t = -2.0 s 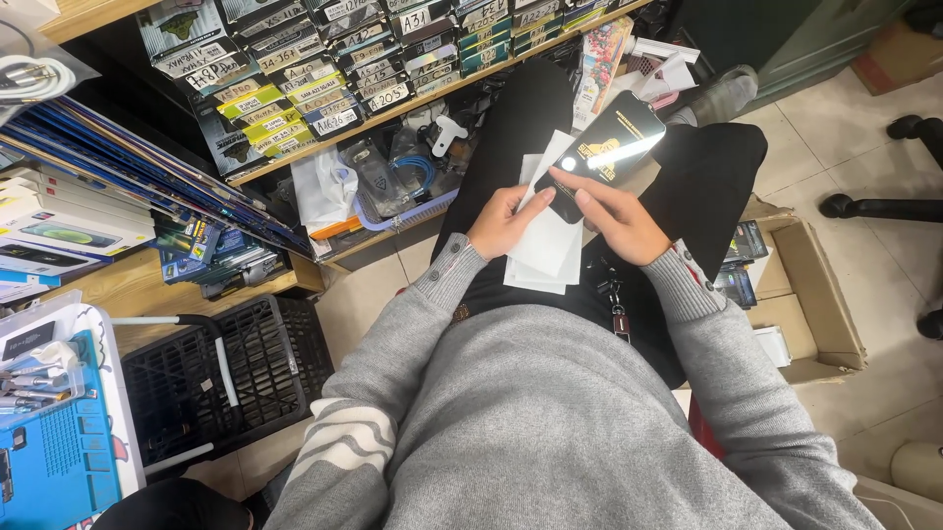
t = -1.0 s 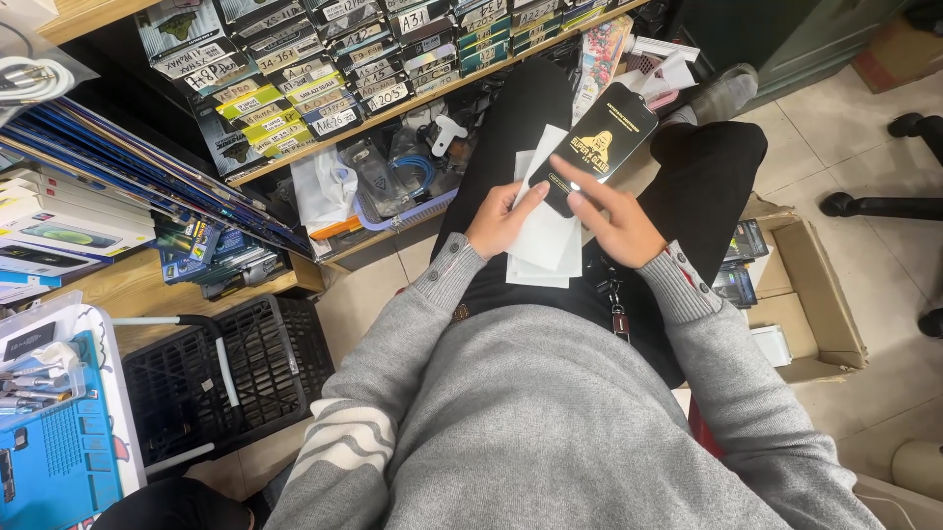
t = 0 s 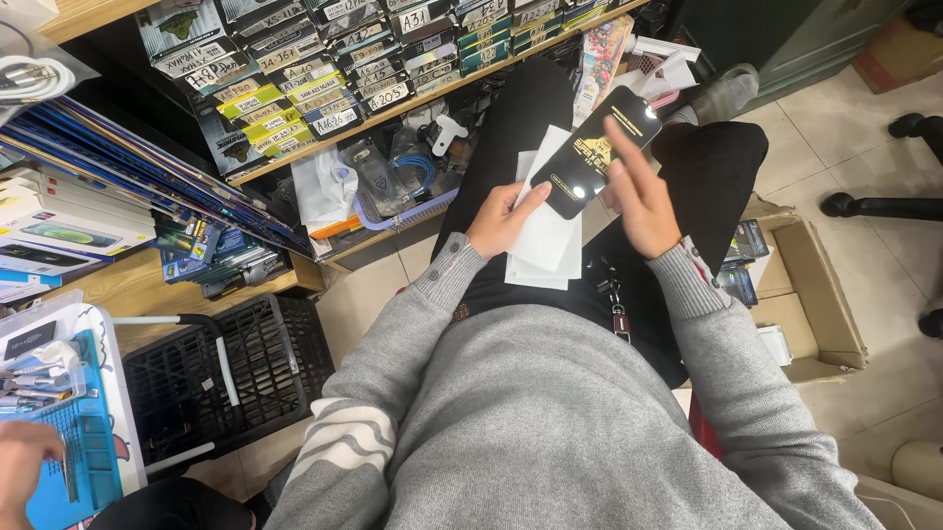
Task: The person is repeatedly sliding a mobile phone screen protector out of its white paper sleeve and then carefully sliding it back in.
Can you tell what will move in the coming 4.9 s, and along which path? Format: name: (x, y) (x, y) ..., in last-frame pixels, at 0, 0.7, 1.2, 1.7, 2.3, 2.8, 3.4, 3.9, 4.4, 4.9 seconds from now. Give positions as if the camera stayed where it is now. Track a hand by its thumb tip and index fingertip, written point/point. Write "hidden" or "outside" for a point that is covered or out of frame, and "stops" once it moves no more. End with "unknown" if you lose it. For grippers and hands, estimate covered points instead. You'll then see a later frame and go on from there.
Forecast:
black screen protector with gold print: (597, 152) (602, 162) (603, 168) (602, 159) (597, 158) (581, 133) (590, 145) (601, 156) (586, 175) (664, 125)
stack of white paper sleeves: (538, 247) (534, 253) (535, 254) (538, 252) (539, 251) (541, 245) (537, 247) (540, 252) (539, 223) (537, 170)
left hand: (546, 188)/(543, 216) (554, 194)/(548, 223) (553, 199)/(546, 227) (552, 193)/(547, 223) (546, 192)/(536, 219) (534, 178)/(541, 201) (543, 185)/(544, 210) (559, 193)/(552, 219) (543, 184)/(546, 209) (564, 195)/(565, 205)
right hand: (617, 164)/(607, 123) (612, 169)/(590, 143) (630, 157)/(629, 112) (574, 204)/(553, 176) (625, 159)/(633, 108) (566, 216)/(546, 189) (606, 171)/(592, 144) (608, 167)/(609, 144) (594, 179)/(594, 170) (656, 144)/(691, 117)

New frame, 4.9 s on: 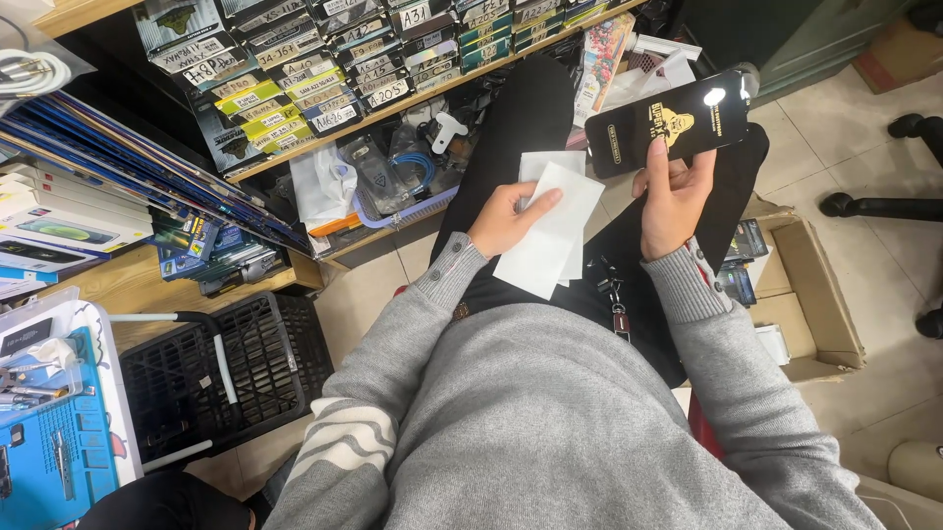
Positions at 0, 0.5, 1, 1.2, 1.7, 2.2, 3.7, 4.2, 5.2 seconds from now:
black screen protector with gold print: (667, 124) (615, 144) (599, 155) (585, 157) hidden hidden hidden hidden hidden
white paper sleeve: (550, 231) (549, 235) (548, 234) (545, 231) (545, 227) (598, 191) (775, 334) (767, 340) (767, 340)
stack of white paper sleeves: (539, 168) (538, 168) (536, 166) (532, 163) (542, 155) (542, 208) (567, 207) (561, 211) (553, 219)
left hand: (566, 193)/(567, 204) (569, 195)/(573, 201) (564, 194)/(570, 191) (560, 188)/(567, 186) (556, 185)/(563, 183) (558, 187)/(565, 187) (571, 183)/(584, 186) (564, 194)/(582, 187) (566, 208)/(570, 180)
right hand: (659, 143)/(695, 115) (616, 160)/(626, 134) (611, 160)/(644, 104) (608, 168)/(612, 141) (577, 197)/(576, 174) (599, 189)/(604, 168) (750, 353)/(777, 370) (716, 349)/(731, 355) (584, 163)/(585, 151)

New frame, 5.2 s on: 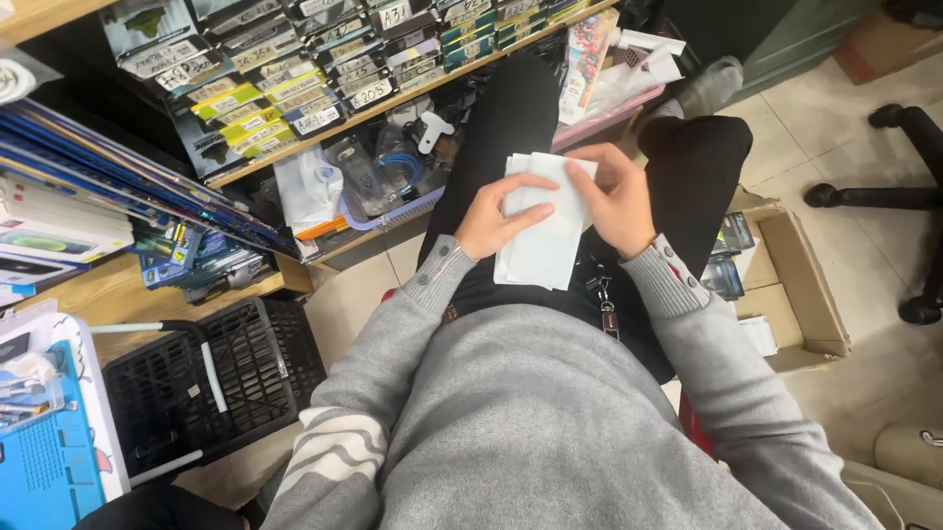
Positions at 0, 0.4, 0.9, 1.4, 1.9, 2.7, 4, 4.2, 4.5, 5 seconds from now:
black screen protector with gold print: hidden hidden hidden (603, 159) (670, 118) (584, 154) (577, 156) (578, 156) (579, 149) (581, 160)
left hand: (555, 210)/(558, 182) (552, 196)/(547, 164) (555, 215)/(549, 225) (558, 221)/(544, 235) (558, 210)/(536, 236) (548, 201)/(537, 232) (544, 200)/(537, 230) (541, 201)/(529, 229) (540, 195)/(515, 224) (544, 203)/(508, 227)
right hand: (572, 165)/(573, 152) (607, 149)/(612, 148) (585, 166)/(574, 174) (641, 133)/(630, 139) (704, 120)/(692, 138) (614, 150)/(602, 149) (634, 146)/(623, 107) (625, 148)/(625, 103) (563, 200)/(543, 165) (635, 139)/(630, 100)

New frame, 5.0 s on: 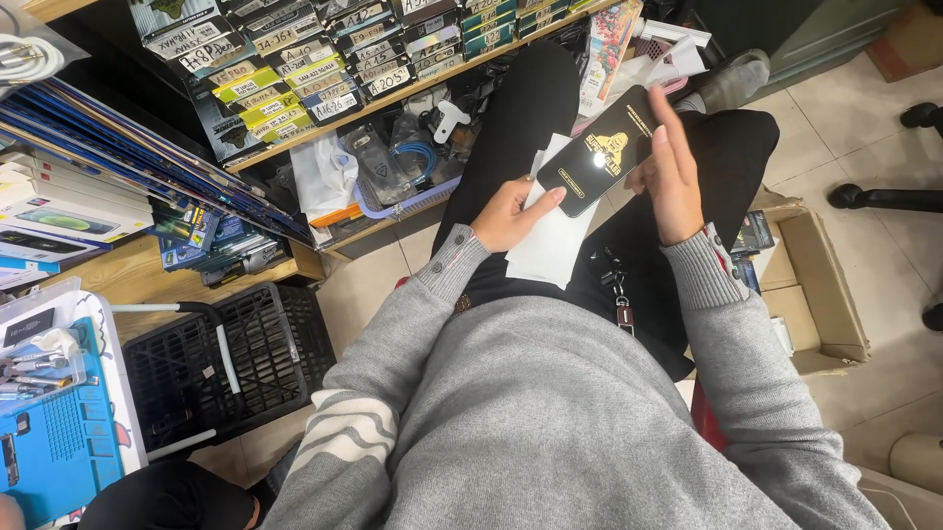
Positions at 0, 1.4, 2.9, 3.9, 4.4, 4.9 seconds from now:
black screen protector with gold print: (601, 150) (598, 144) (589, 125) (602, 142) (598, 147) (600, 137)
left hand: (561, 194)/(524, 217) (564, 190)/(546, 222) (549, 175)/(543, 206) (560, 188)/(547, 219) (560, 187)/(550, 217) (551, 184)/(544, 212)
right hand: (658, 129)/(654, 89) (601, 164)/(584, 127) (585, 184)/(556, 164) (599, 182)/(561, 163) (666, 129)/(653, 92) (584, 186)/(553, 165)

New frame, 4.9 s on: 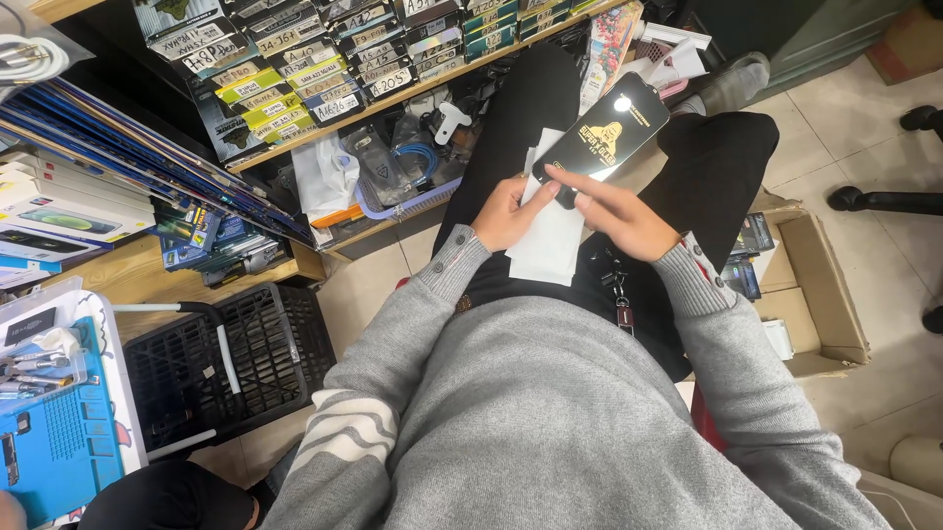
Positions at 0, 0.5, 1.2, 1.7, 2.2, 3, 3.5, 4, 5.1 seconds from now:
black screen protector with gold print: (601, 140) (600, 152) (604, 152) (593, 137) (595, 137) (581, 119) (603, 152) (602, 147) (601, 144)
right hand: (585, 189)/(555, 167) (652, 134)/(651, 94) (629, 151)/(611, 113) (610, 165)/(592, 127) (633, 152)/(597, 139) (582, 194)/(552, 179) (654, 139)/(646, 101) (585, 181)/(564, 150) (583, 186)/(570, 146)

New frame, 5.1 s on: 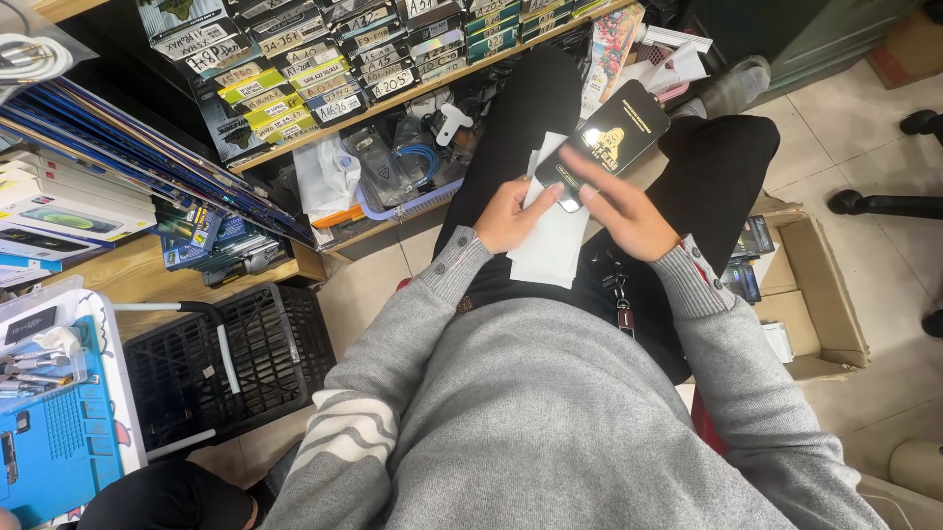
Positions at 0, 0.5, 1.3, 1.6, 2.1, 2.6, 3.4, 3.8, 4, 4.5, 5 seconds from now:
black screen protector with gold print: (603, 144) (600, 149) (599, 143) (593, 137) (595, 141) (603, 151) (606, 150) (612, 147) (610, 152) (599, 166) (669, 117)
left hand: (563, 189)/(551, 221) (559, 191)/(559, 211) (560, 181)/(550, 214) (555, 178)/(548, 211) (560, 178)/(552, 214) (561, 192)/(553, 219) (567, 190)/(555, 221) (570, 189)/(557, 221) (559, 175)/(552, 217) (545, 174)/(556, 203) (569, 190)/(573, 201)
right hand: (585, 187)/(571, 147) (630, 150)/(644, 99) (627, 156)/(610, 123) (615, 162)/(604, 124) (627, 154)/(607, 126) (621, 155)/(616, 113) (656, 137)/(677, 97) (620, 159)/(607, 158) (617, 158)/(602, 158) (609, 170)/(599, 171) (672, 131)/(668, 119)

